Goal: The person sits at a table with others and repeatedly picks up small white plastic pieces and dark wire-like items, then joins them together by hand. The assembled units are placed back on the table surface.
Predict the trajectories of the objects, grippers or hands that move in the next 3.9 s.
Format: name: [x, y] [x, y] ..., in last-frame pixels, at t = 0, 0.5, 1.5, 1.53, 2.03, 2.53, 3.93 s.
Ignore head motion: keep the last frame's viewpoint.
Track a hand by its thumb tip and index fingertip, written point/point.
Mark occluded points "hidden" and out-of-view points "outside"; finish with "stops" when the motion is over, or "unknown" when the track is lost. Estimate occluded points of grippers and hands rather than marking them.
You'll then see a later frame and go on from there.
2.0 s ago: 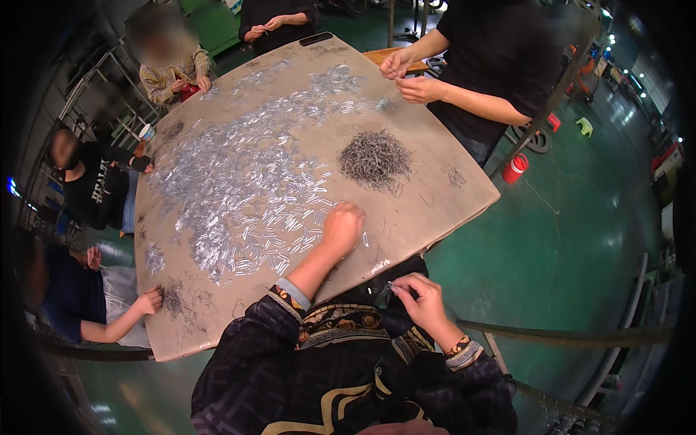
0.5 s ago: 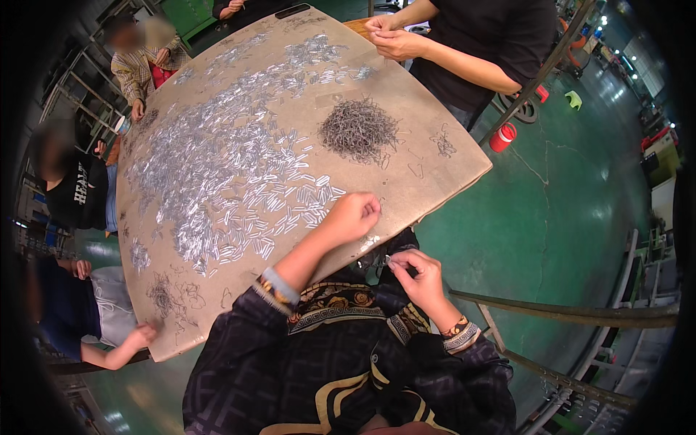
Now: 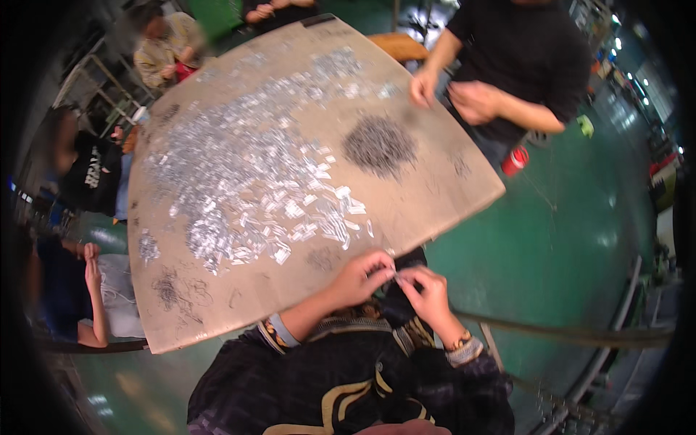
chain of metal clips and wire hooks: [395, 278] [399, 281] hidden hidden hidden [394, 264] [394, 271]
silver oblong clip: hidden hidden hidden hidden [364, 211] [400, 244] hidden
left hand: [390, 273]/[391, 271] [392, 280]/[392, 276] [393, 291]/[394, 287] [393, 291]/[394, 288] [390, 296]/[391, 291] [393, 282]/[393, 277] [330, 170]/[318, 153]
right hand: [401, 280]/[402, 275] [401, 281]/[402, 276] [407, 248]/[407, 242] [404, 243]/[405, 236] [364, 216]/[365, 212] [400, 246]/[399, 242] [412, 268]/[416, 266]

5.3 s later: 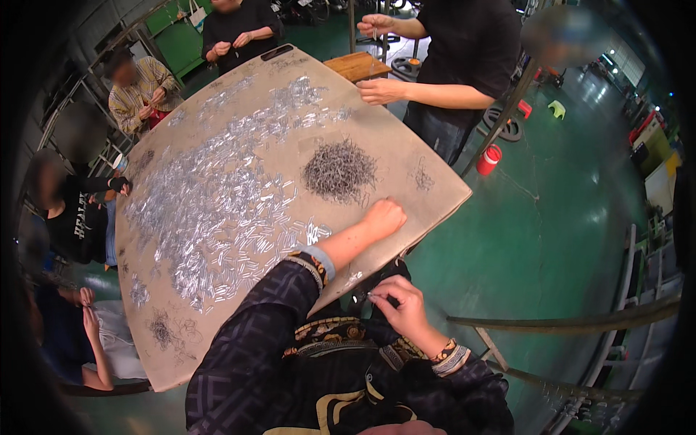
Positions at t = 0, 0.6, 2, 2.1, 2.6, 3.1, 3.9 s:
chain of metal clips and wire hooks: [360, 299] [377, 288] hidden hidden [359, 294] [372, 294] [371, 284]
silver oblong clip: [335, 253] [335, 253] [335, 252] [335, 250] [358, 279] [368, 289] hidden
left hand: [395, 220]/[392, 218] [371, 281]/[368, 280] [361, 311]/[360, 309] [361, 312]/[360, 310] [360, 301]/[357, 297] [364, 298]/[362, 293] [366, 249]/[363, 248]
right hand: [372, 298]/[375, 293] [382, 289]/[383, 283] [341, 257]/[345, 253] [343, 256]/[346, 253] [369, 285]/[367, 280] [378, 293]/[377, 287] [387, 284]/[387, 280]

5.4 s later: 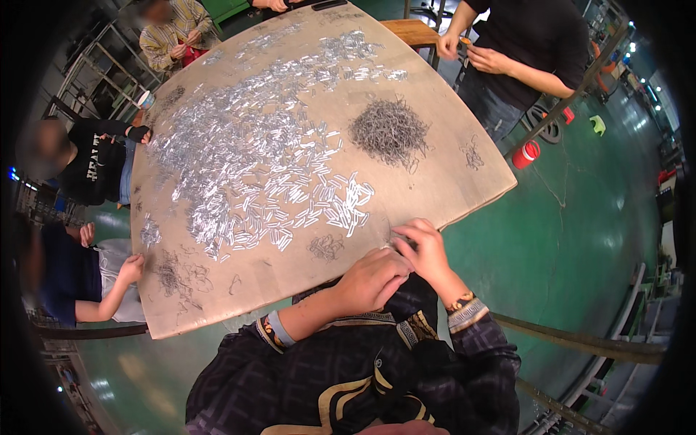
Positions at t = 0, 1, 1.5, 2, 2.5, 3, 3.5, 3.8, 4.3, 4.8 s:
chain of metal clips and wire hooks: [391, 246] [419, 246] [433, 245] [436, 244] [405, 261] [394, 263] [398, 261] [407, 252] [412, 248] [448, 250]
dark wire hook: hidden hidden hidden hidden hidden hidden [384, 189] [421, 249] [427, 250] hidden
left hand: [400, 278]/[403, 274] [408, 275]/[409, 268] [418, 274]/[410, 269] [416, 275]/[412, 269] [397, 201]/[400, 197] [407, 166]/[403, 165] [386, 184]/[385, 186] [416, 254]/[416, 252] [417, 251]/[416, 251] [446, 264]/[448, 261]
right hand: [394, 242]/[395, 229] [418, 241]/[418, 229] [426, 259]/[426, 250] [426, 266]/[428, 256] [427, 267]/[428, 260] [419, 266]/[421, 258] [418, 261]/[424, 243] [420, 257]/[431, 236] [427, 262]/[442, 241] [447, 270]/[463, 256]

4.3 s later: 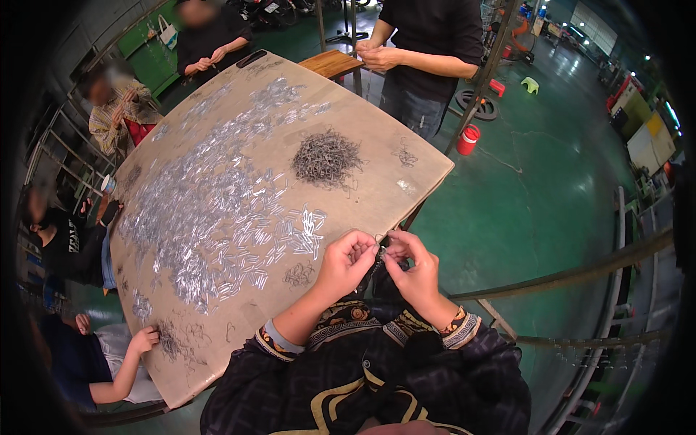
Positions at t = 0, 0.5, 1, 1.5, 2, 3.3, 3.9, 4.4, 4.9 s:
chain of metal clips and wire hooks: [380, 256] [412, 245] [414, 257] [491, 254] [603, 306] [625, 345] [638, 345] stops
left hand: [373, 249]/[372, 250] [398, 250]/[398, 246] [399, 233]/[398, 221] [379, 243]/[379, 213] [370, 239]/[376, 210] stops
right hand: [385, 256]/[390, 233] [403, 256]/[412, 238] [448, 238]/[452, 235] [568, 217]/[574, 205] unknown

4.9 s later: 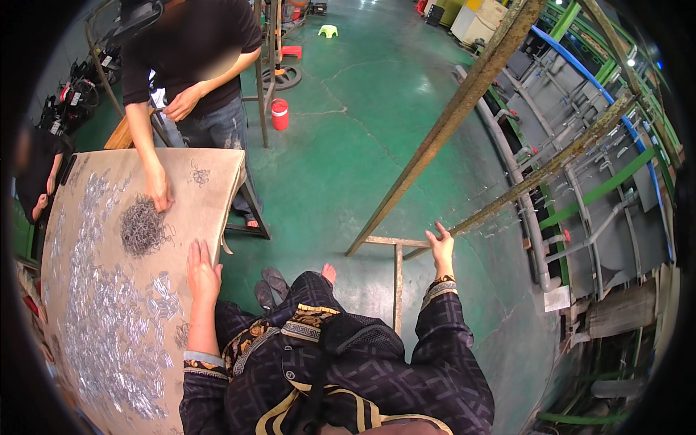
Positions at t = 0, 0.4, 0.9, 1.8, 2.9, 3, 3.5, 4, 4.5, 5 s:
small metal clip with hook: hidden hidden hidden hidden [318, 237] [320, 234] [319, 223] [329, 202] [338, 185] [346, 169]
left hand: [216, 268]/[201, 241] [216, 268]/[202, 242] [221, 266]/[205, 240] [214, 284]/[202, 257] [272, 328]/[274, 333] [271, 323]/[270, 332] [248, 344]/[247, 344] [226, 337]/[224, 336] [229, 357]/[227, 359] [223, 327]/[223, 331]
right hand: [425, 232]/[436, 222] [427, 237]/[428, 237] [391, 255]/[392, 256] [323, 287]/[324, 287] [318, 237]/[318, 234] [319, 235]/[319, 232] [315, 226]/[318, 223] [309, 258]/[308, 264] [300, 270]/[294, 279] [317, 215]/[320, 217]

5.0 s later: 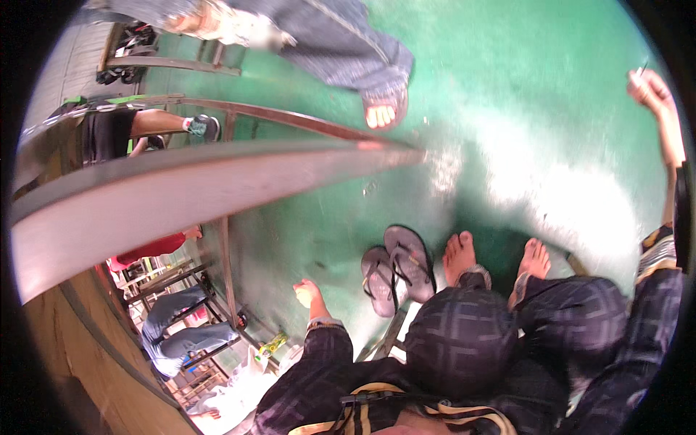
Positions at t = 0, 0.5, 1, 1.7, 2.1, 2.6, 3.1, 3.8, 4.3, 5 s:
small metal clip with hook: [642, 70] hidden hidden hidden hidden hidden [99, 412] [89, 404] [82, 399] hidden
left hand: [302, 284]/[302, 288] [340, 344]/[338, 345] unknown
right hand: [554, 143]/[549, 141] [551, 196]/[552, 194] [560, 220]/[563, 210] unknown

